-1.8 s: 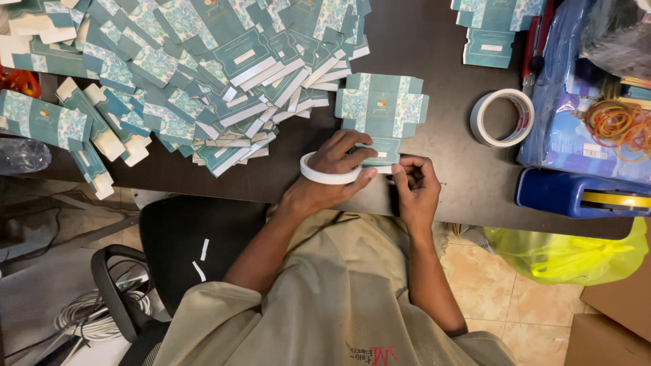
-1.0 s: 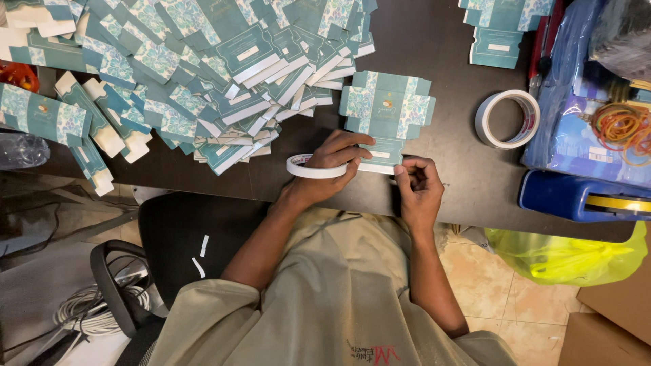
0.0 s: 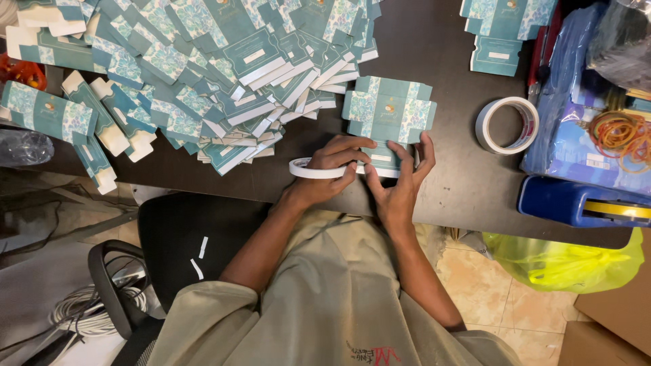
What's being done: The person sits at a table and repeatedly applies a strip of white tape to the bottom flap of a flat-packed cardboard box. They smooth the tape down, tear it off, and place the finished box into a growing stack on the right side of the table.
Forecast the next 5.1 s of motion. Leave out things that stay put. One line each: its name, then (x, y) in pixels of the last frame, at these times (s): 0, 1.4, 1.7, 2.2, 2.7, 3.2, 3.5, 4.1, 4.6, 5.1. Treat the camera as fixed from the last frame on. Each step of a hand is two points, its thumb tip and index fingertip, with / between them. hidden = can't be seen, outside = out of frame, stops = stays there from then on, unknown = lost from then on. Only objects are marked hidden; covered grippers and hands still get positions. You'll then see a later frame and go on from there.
narrow white tape roll: (317, 169) (319, 169) (325, 172) (330, 162) (269, 160) (205, 176) (221, 163) (303, 186) (329, 183) (341, 183)
flat teal floral box: (389, 118) (389, 119) (385, 117) (386, 117) (380, 94) (235, 15) (247, 37) stops
left hand: (355, 160)/(370, 164) (348, 177)/(376, 159) (371, 174)/(376, 162) (377, 170)/(374, 157) (324, 115)/(329, 113) (235, 105)/(237, 107) (259, 113)/(250, 79) (353, 170)/(360, 162) (324, 166)/(366, 130) (339, 168)/(377, 131)
right hand: (368, 163)/(391, 145) (360, 160)/(386, 142) (409, 162)/(406, 143) (427, 166)/(415, 147) (430, 167)/(416, 149) (431, 167)/(416, 150) (432, 166)/(416, 150) (432, 165)/(417, 150) (423, 164)/(416, 151) (416, 181)/(421, 169)

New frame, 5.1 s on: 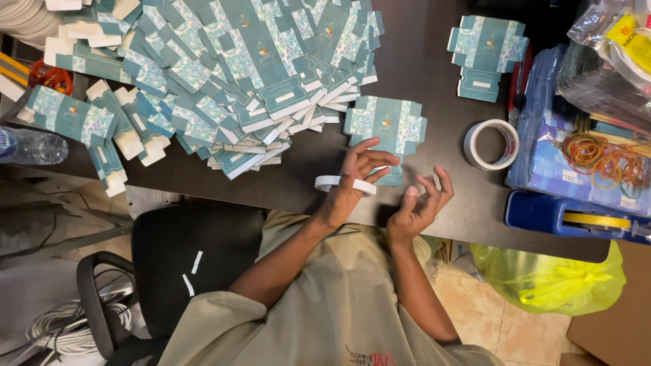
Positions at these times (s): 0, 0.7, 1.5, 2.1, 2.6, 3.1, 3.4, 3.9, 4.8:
narrow white tape roll: (345, 185) (352, 176) (338, 194) (334, 186) (349, 186) (351, 185) (350, 185) (347, 184) (320, 172)
left hand: (345, 170)/(378, 140) (385, 178)/(402, 178) (382, 186)/(384, 178) (375, 180)/(374, 171) (385, 179)/(380, 177) (384, 179)/(379, 178) (385, 179)/(379, 178) (387, 186)/(382, 174) (355, 168)/(375, 163)
right hand: (412, 188)/(417, 178) (386, 189)/(389, 175) (402, 191)/(411, 185) (396, 186)/(406, 167) (395, 185)/(406, 167) (401, 186)/(405, 167) (405, 181)/(404, 168) (399, 180)/(405, 170) (398, 180)/(405, 171)

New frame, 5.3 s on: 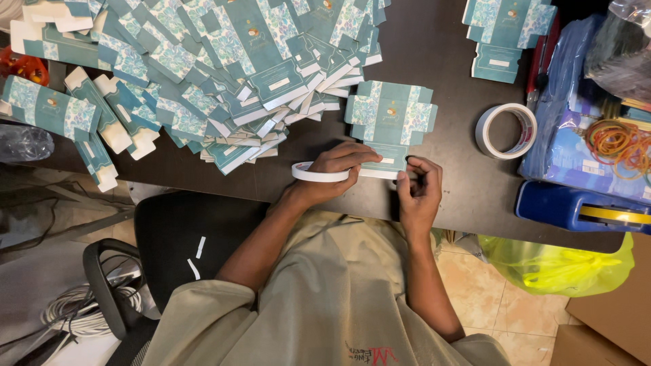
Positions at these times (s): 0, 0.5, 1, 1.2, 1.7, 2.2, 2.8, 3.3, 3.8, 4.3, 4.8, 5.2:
narrow white tape roll: (320, 172) (320, 173) (323, 176) (321, 180) (339, 187) (331, 179) (245, 169) (351, 195) (345, 193) (354, 189) (356, 178) (358, 180)
flat teal floral box: (390, 122) (390, 123) (390, 123) (389, 123) (387, 121) (387, 119) (206, 28) (212, 41) stops
left hand: (357, 164)/(379, 159) (359, 164)/(378, 160) (355, 168)/(383, 162) (352, 174)/(382, 163) (384, 182)/(389, 156) (382, 158)/(378, 157) (281, 115)/(270, 86) (400, 212)/(407, 173) (392, 200)/(401, 189) (389, 180)/(392, 178) (388, 173)/(391, 168) (388, 172)/(391, 172)
right hand: (403, 171)/(413, 160) (364, 168)/(394, 146) (365, 166)/(392, 148) (365, 166)/(392, 148) (427, 173)/(419, 153) (435, 174)/(423, 157) (430, 174)/(423, 158) (375, 200)/(377, 187) (381, 196)/(383, 185) (418, 187)/(425, 175) (407, 179)/(415, 167) (406, 179)/(414, 167)

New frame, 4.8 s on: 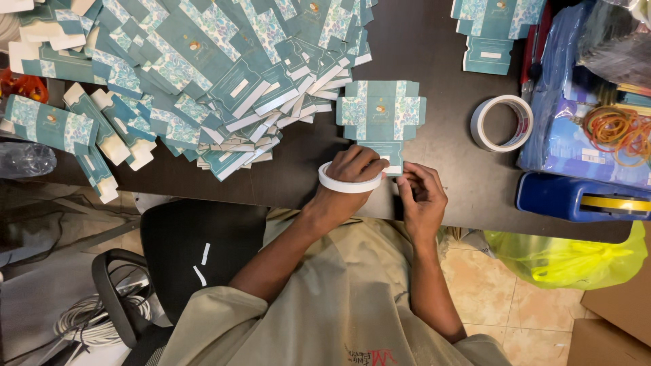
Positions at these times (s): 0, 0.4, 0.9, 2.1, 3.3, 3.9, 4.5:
narrow white tape roll: (350, 178) (352, 180) (352, 181) (319, 171) stops
left hand: (382, 171)/(384, 166) (382, 170)/(385, 169) (380, 169)/(381, 172) (354, 163)/(365, 156) (351, 164)/(362, 162) (351, 164)/(362, 163) (347, 169)/(364, 164)
right hand: (400, 176)/(407, 163) (400, 176)/(407, 163) (399, 175)/(406, 163) (398, 166)/(404, 162) (395, 169)/(401, 166) (355, 166)/(369, 146) (357, 166)/(369, 146)

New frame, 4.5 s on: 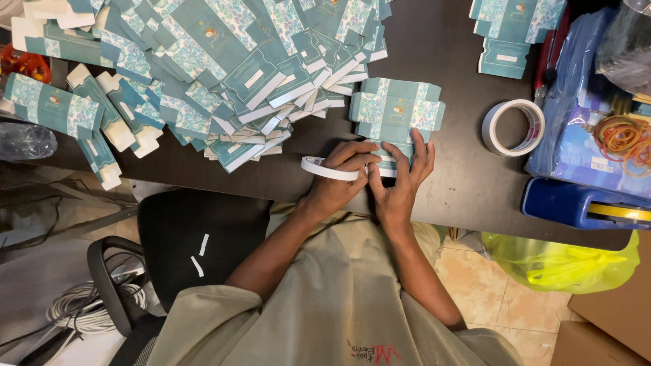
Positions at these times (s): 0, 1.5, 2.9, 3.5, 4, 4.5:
narrow white tape roll: (330, 169) (340, 157) (328, 177) (358, 189) stops
flat teal floral box: (397, 120) (393, 117) (297, 27) stops
left hand: (361, 165)/(379, 161) (384, 170)/(379, 154) (373, 171)/(377, 130) (402, 194)/(414, 160) (399, 194)/(408, 160) (402, 184)/(400, 175)
right hand: (371, 163)/(385, 143) (444, 172)/(416, 156) (414, 173)/(422, 152) (407, 191)/(400, 175) (392, 194)/(393, 179) (416, 184)/(429, 176)

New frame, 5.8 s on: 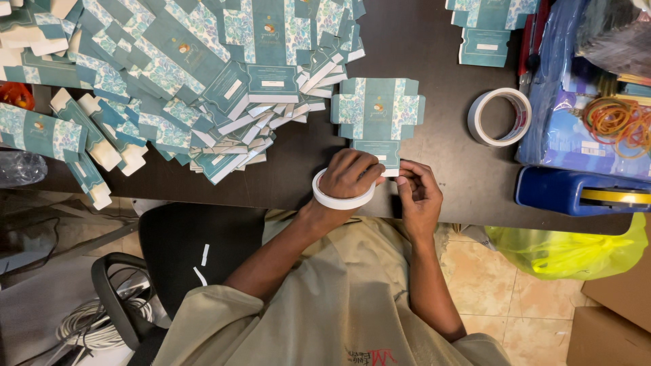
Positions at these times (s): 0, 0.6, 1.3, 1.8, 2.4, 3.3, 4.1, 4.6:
narrow white tape roll: (344, 189) (344, 191) (345, 190) (314, 181) stops
left hand: (387, 172)/(379, 171) (387, 172)/(379, 172) (386, 174)/(379, 171) (358, 165)/(365, 162) (355, 163)/(364, 163) (347, 167)/(361, 165) stops
right hand: (402, 176)/(404, 164) (406, 173)/(403, 164) (401, 168)/(402, 163) (399, 168)/(402, 164) (398, 169)/(401, 165) (363, 166)/(385, 145) (355, 164)/(367, 145) (355, 163)/(367, 145)

